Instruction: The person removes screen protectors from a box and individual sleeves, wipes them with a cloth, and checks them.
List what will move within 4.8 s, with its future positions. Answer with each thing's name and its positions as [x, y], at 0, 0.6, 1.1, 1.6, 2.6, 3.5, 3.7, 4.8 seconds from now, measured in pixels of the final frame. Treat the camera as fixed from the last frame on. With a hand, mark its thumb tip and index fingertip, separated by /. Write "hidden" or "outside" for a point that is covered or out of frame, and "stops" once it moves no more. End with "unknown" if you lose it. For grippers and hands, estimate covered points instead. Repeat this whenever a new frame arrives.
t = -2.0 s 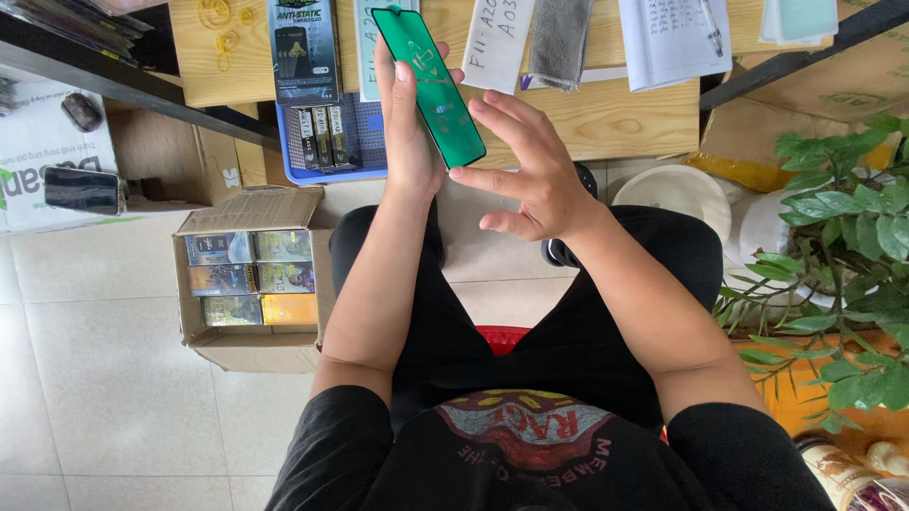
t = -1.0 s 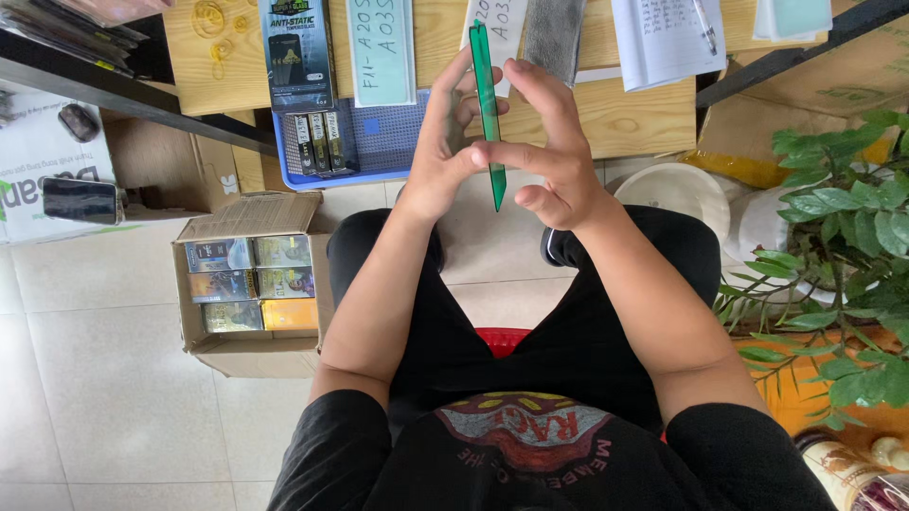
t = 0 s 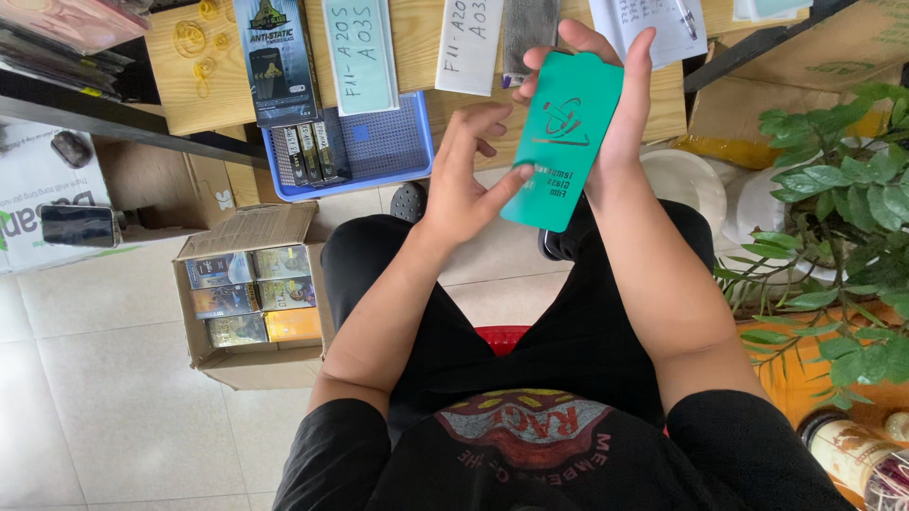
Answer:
black-edged glass screen protector: [562, 139] [564, 142] [540, 122] [537, 137] [519, 135] [527, 134] [527, 136] [483, 119]
green backing film: [562, 139] [564, 142] [540, 122] [537, 137] [514, 141] [527, 134] [527, 136] [513, 113]
left hand: [531, 169]/[510, 118] [520, 154]/[518, 160] [546, 177]/[532, 117] [487, 139]/[547, 145] [449, 131]/[524, 137] [468, 128]/[533, 137] [466, 129]/[529, 132] [499, 150]/[492, 85]
right hand: [650, 36]/[561, 33] [644, 45]/[558, 60] [588, 47]/[549, 49] [593, 67]/[614, 93] [544, 82]/[569, 94] [598, 60]/[548, 52] [612, 96]/[545, 56] [519, 132]/[542, 58]

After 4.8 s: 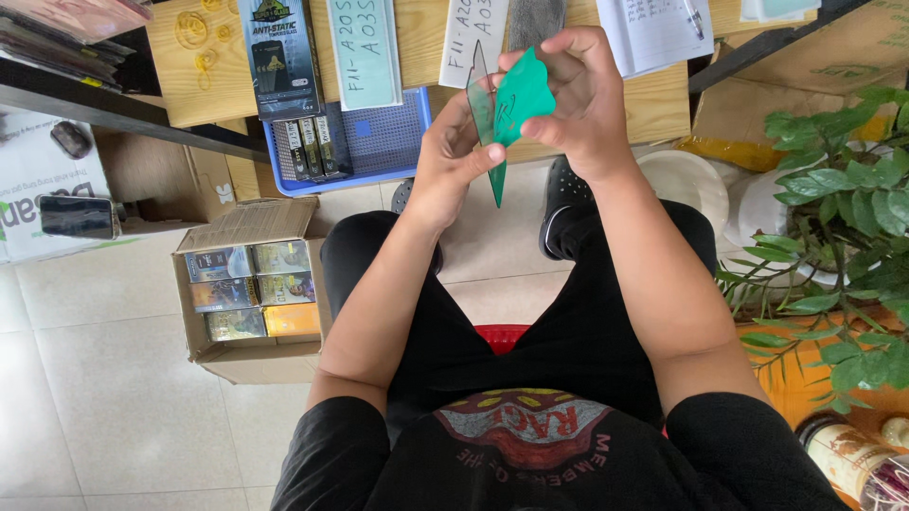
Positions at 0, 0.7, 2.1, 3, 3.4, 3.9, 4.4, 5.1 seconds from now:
black-edged glass screen protector: [486, 116] [379, 96] [506, 124] [506, 125] [506, 124] [507, 125] [507, 125] [514, 122]
green backing film: [517, 111] [577, 49] [516, 119] stops
left hand: [501, 148]/[495, 82] [373, 107]/[366, 54] [536, 168]/[478, 89] stops
right hand: [523, 130]/[547, 55] [660, 40]/outside [545, 156]/[532, 47] [542, 164]/[523, 56] [541, 165]/[525, 57] [538, 165]/[522, 60] [537, 163]/[521, 61] [552, 157]/[536, 50]

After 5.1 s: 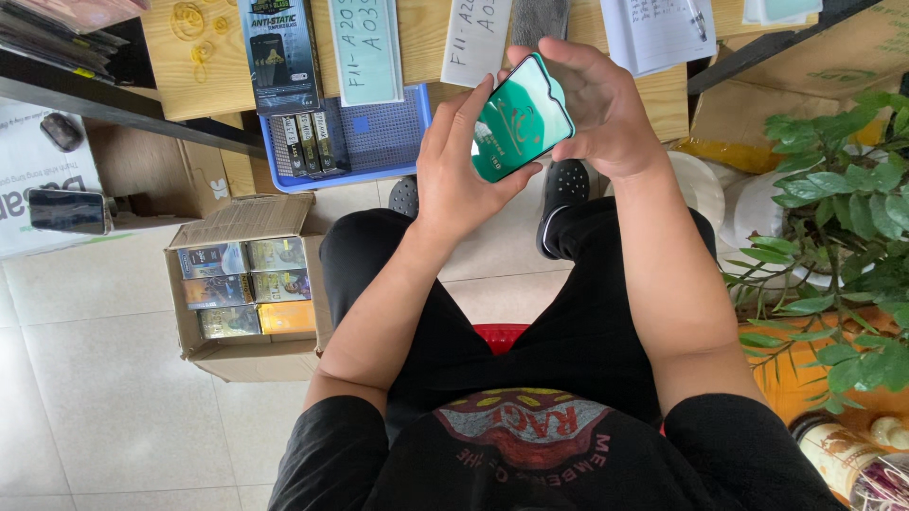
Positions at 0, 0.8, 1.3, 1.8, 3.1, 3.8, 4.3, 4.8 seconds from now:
black-edged glass screen protector: [521, 119] [564, 89] [568, 88] [590, 94] [499, 79] stops
green backing film: [521, 119] [564, 89] [571, 88] [590, 94] [499, 79] stops
left hand: [537, 164]/[487, 80] [540, 168]/[482, 83] [538, 164]/[474, 89] [543, 184]/[488, 110] [453, 106]/[468, 106] [462, 111]/[472, 106] [451, 108]/[466, 95] [455, 110]/[468, 100]
right hand: [560, 156]/[546, 47] [639, 112]/[629, 1] [656, 107]/outside [680, 82]/outside [534, 86]/[506, 97] [539, 85]/[508, 64] [532, 92]/[524, 108] [536, 104]/[538, 107]

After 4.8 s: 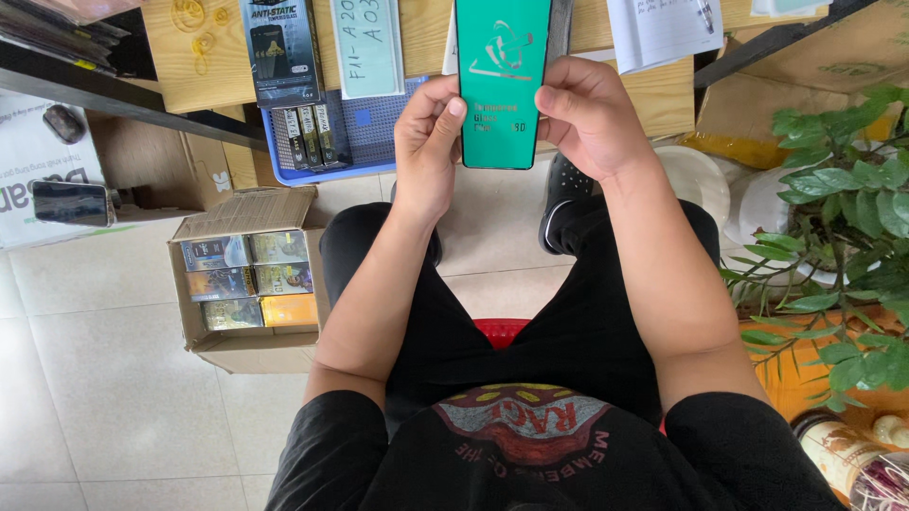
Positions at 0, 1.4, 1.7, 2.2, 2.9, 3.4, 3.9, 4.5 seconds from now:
black-edged glass screen protector: [501, 74] [488, 91] [462, 105] [444, 104] [464, 98] [473, 114] [384, 73] [474, 132]
green backing film: [501, 74] [488, 91] [462, 105] [444, 104] [464, 98] [473, 114] [384, 73] [474, 132]
grey cleaning cloth: [560, 28] [560, 28] [560, 28] [541, 31] [478, 64] [420, 93] [402, 183] [462, 57]
left hand: [457, 102]/[470, 91] [450, 110]/[462, 61] [420, 83]/[485, 46] [399, 87]/[465, 46] [433, 86]/[462, 62] [446, 104]/[478, 70] [341, 74]/[399, 20] [442, 98]/[468, 58]
right hand: [539, 95]/[541, 98] [525, 94]/[531, 89] [496, 111]/[502, 122] [551, 43]/[571, 29] [536, 97]/[518, 63] [463, 147]/[450, 83] [426, 196]/[401, 178] [487, 90]/[473, 45]

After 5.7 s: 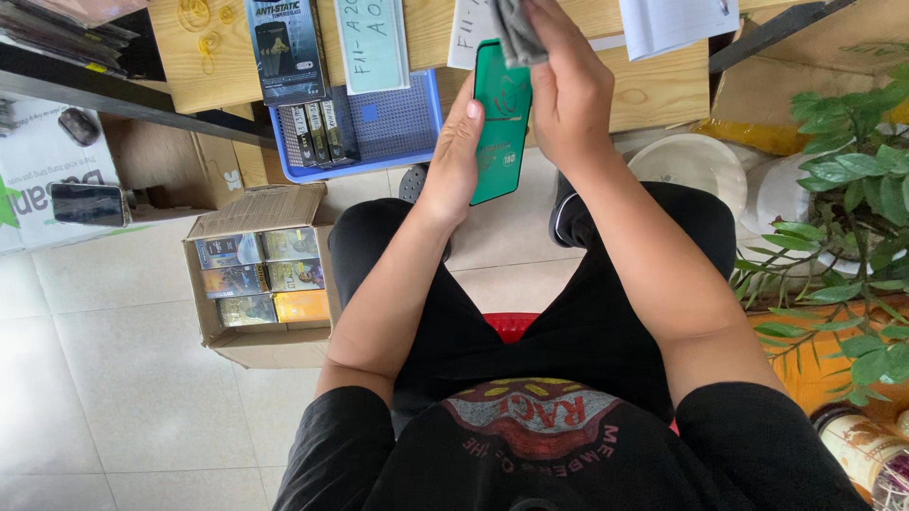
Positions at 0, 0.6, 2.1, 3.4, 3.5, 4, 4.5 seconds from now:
black-edged glass screen protector: [498, 121] [439, 90] [438, 101] [376, 87] [376, 86] [397, 93] [387, 96]
green backing film: [498, 121] [439, 90] [437, 85] [376, 87] [376, 86] [397, 93] [387, 96]
grey cleaning cloth: [520, 28] [470, 83] [445, 122] [441, 202] [452, 196] [554, 37] [558, 32]
left hand: [474, 101]/[492, 56] [404, 73]/[402, 37] [388, 62]/[462, 41] [304, 61]/[368, 22] [301, 60]/[367, 21] [322, 59]/[406, 19] [307, 63]/[394, 20]
right hand: [550, 49]/[530, 6] [486, 122]/[479, 79] [451, 144]/[430, 131] [477, 183]/[461, 190] [490, 169]/[467, 172] [574, 22]/[587, 12] [462, 154]/[465, 161]

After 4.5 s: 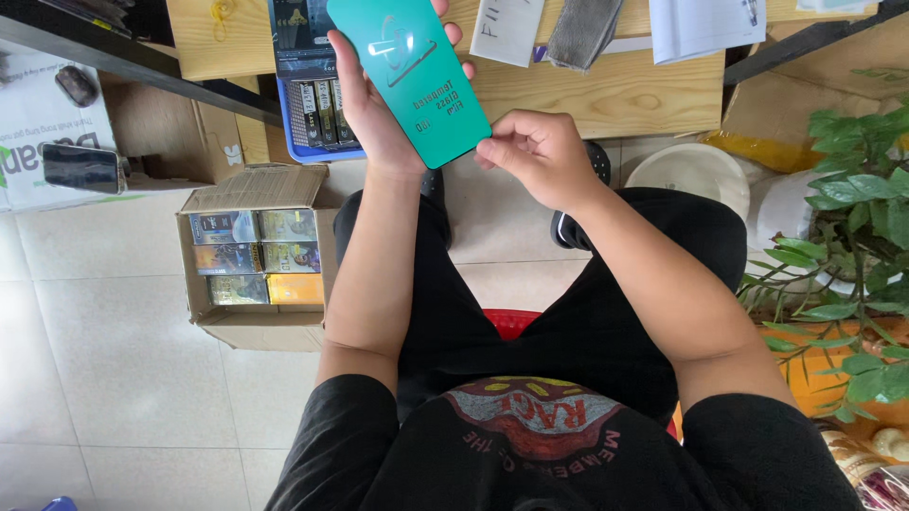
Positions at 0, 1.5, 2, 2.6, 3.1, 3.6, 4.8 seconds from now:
black-edged glass screen protector: [412, 78] [606, 83] [620, 80] [592, 115] [704, 62] [654, 72] hidden
green backing film: [412, 78] [606, 83] [620, 80] [592, 115] [704, 62] [654, 72] hidden
white sleeve with handwriting: [507, 28] [510, 13] [520, 15] [518, 92] [543, 133] [542, 178] [525, 103]
left hand: [333, 37]/outside [498, 61]/[498, 61] [476, 41]/[466, 45] [514, 72]/[524, 74] [534, 136]/[524, 132] [572, 171]/[562, 175] [502, 69]/[496, 64]
right hand: [482, 145]/[484, 152] outside outside [619, 61]/[559, 38] outside outside [538, 89]/[516, 75]

